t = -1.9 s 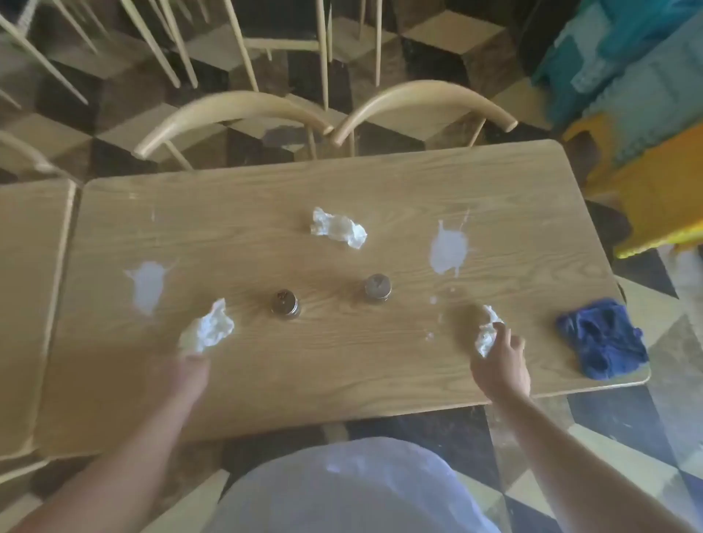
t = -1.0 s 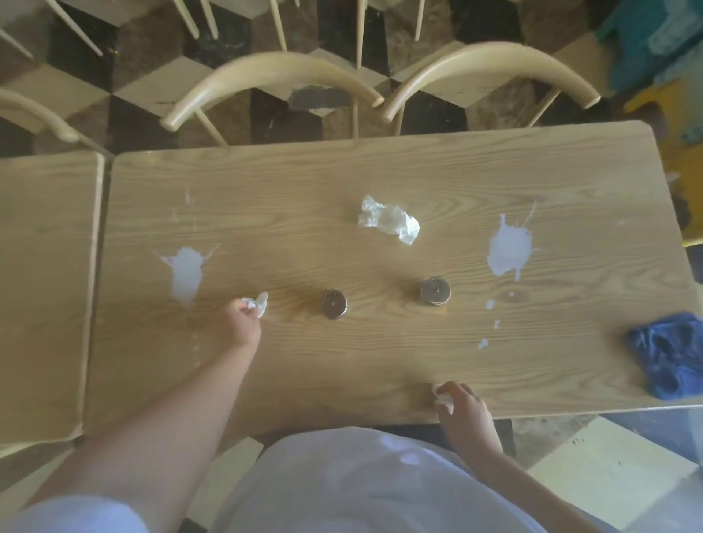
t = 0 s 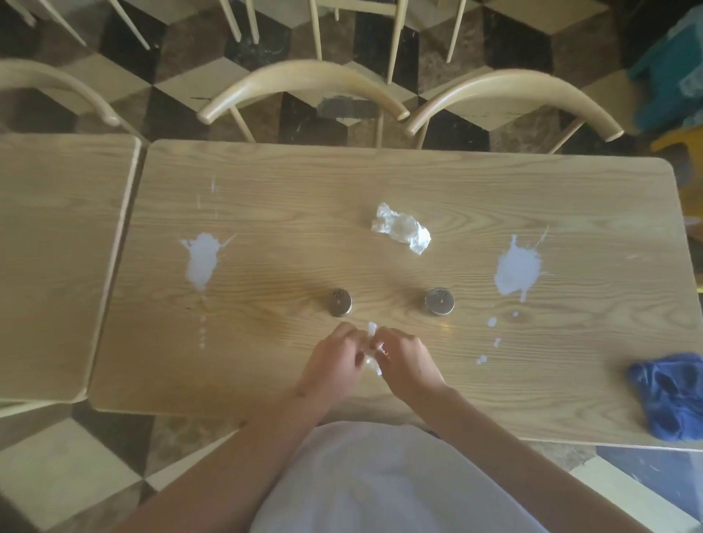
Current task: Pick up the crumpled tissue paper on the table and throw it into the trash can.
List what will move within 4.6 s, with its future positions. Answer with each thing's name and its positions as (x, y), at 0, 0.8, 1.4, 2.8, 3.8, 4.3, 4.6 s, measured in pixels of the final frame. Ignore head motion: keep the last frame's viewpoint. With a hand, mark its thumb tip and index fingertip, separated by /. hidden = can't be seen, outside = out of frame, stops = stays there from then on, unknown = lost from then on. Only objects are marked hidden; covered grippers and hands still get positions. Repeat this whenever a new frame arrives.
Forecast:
crumpled white tissue: (365, 357) (356, 341) (332, 378) outside outside outside outside
crumpled white tissue: (401, 227) (401, 227) (394, 257) outside outside outside outside
left hand: (359, 353)/(367, 348) (346, 336)/(356, 325) (327, 376)/(331, 374) outside outside outside outside
right hand: (377, 351)/(373, 352) (426, 246)/(386, 216) (393, 247)/(402, 254) outside outside outside outside

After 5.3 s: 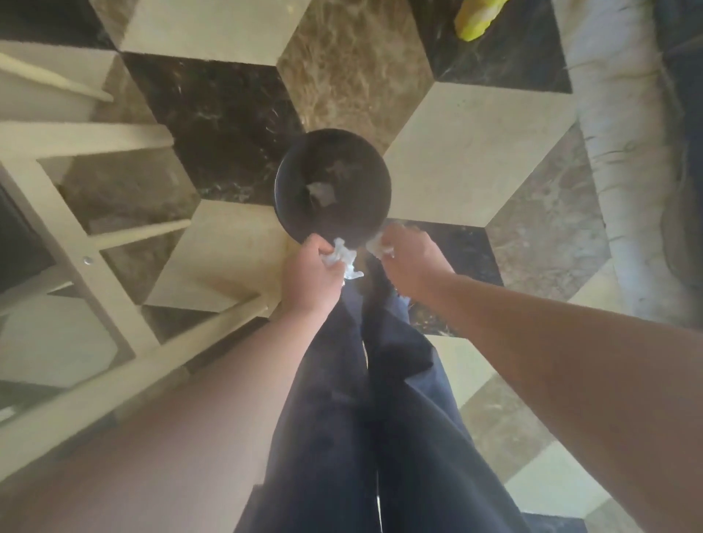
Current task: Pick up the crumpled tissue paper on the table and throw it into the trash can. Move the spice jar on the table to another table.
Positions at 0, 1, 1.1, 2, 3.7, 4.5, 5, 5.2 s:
left hand: (334, 261)/(330, 255) outside outside outside outside outside outside outside
right hand: (394, 249)/(386, 240) outside/(404, 514) outside outside outside outside outside outside

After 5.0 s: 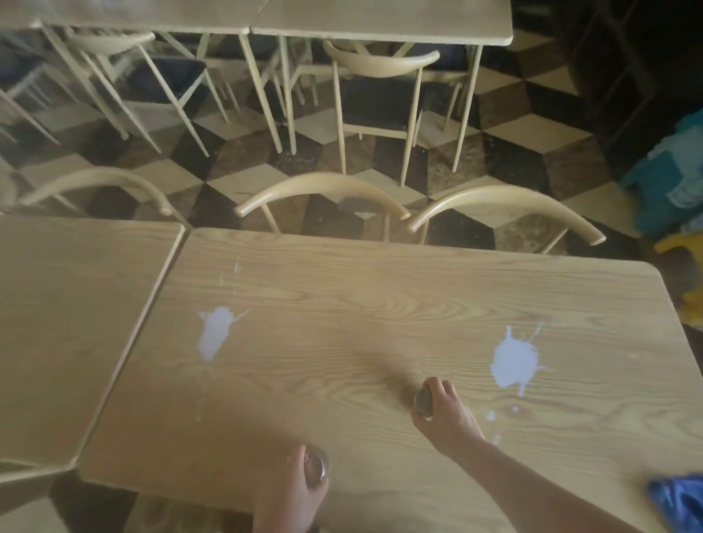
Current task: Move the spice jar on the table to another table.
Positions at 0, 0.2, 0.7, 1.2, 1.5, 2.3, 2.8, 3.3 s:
spice jar with metal lid: (314, 467) (280, 506) outside outside outside outside outside outside
spice jar with metal lid: (424, 401) (380, 448) outside outside outside outside outside outside
left hand: (328, 486)/(311, 460) (298, 503)/(277, 481) outside outside outside outside outside outside
right hand: (414, 409)/(423, 391) (369, 454)/(381, 435) outside outside outside outside outside outside/(16, 351)

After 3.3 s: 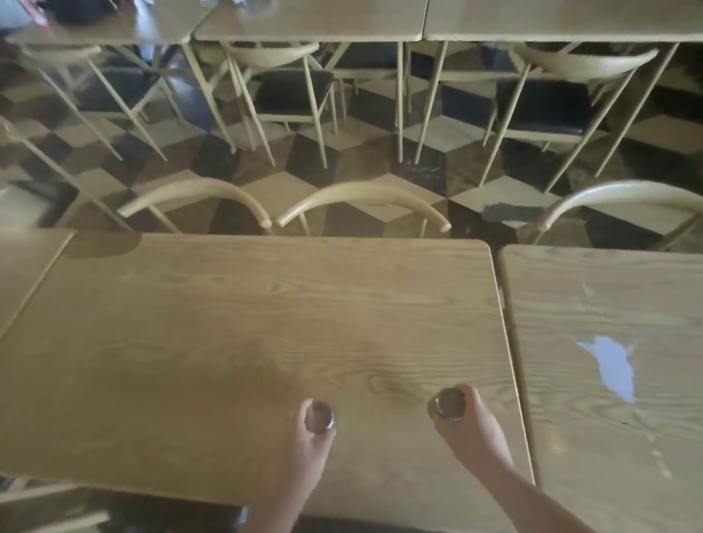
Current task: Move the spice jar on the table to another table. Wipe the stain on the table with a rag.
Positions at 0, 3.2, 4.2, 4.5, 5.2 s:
spice jar with metal lid: (448, 404) (442, 425) hidden hidden hidden
left hand: (333, 430)/(314, 406) outside outside outside outside
right hand: (430, 409)/(449, 398) outside outside outside outside

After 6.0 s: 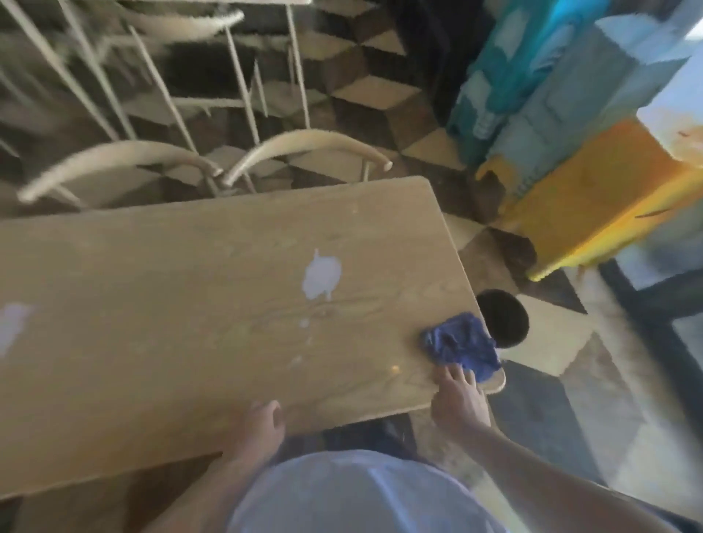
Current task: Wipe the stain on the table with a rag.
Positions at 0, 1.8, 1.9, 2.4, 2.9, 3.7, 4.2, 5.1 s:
blue rag: (461, 345) (412, 203) (415, 226) (452, 391) (459, 322) (353, 220) (272, 243) (375, 301)
left hand: (280, 423)/(281, 423) (377, 363)/(371, 333) (370, 354)/(365, 323) (373, 350)/(367, 323) (372, 350)/(366, 324) (279, 367)/(268, 343) (255, 394)/(236, 369) (254, 387)/(239, 359)
right hand: (444, 395)/(439, 372) (395, 204)/(398, 189) (396, 229)/(399, 212) (436, 395)/(435, 375) (441, 317)/(447, 295) (333, 215)/(341, 201) (252, 247)/(252, 230) (353, 299)/(361, 277)

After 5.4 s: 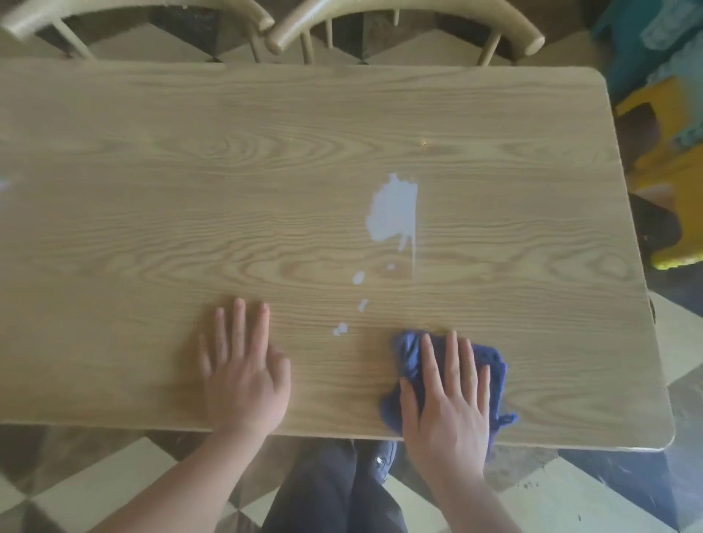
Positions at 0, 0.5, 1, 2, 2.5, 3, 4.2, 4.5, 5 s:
blue rag: (448, 390) (437, 165) (422, 132) (474, 185) (407, 119) (401, 381) (276, 158) (396, 136) (394, 182)
right hand: (411, 385)/(431, 344) (410, 157)/(423, 130) (396, 128)/(404, 104) (448, 170)/(467, 145) (381, 115)/(391, 91) (367, 381)/(380, 337) (243, 165)/(247, 132) (368, 135)/(374, 112) (364, 168)/(398, 145)

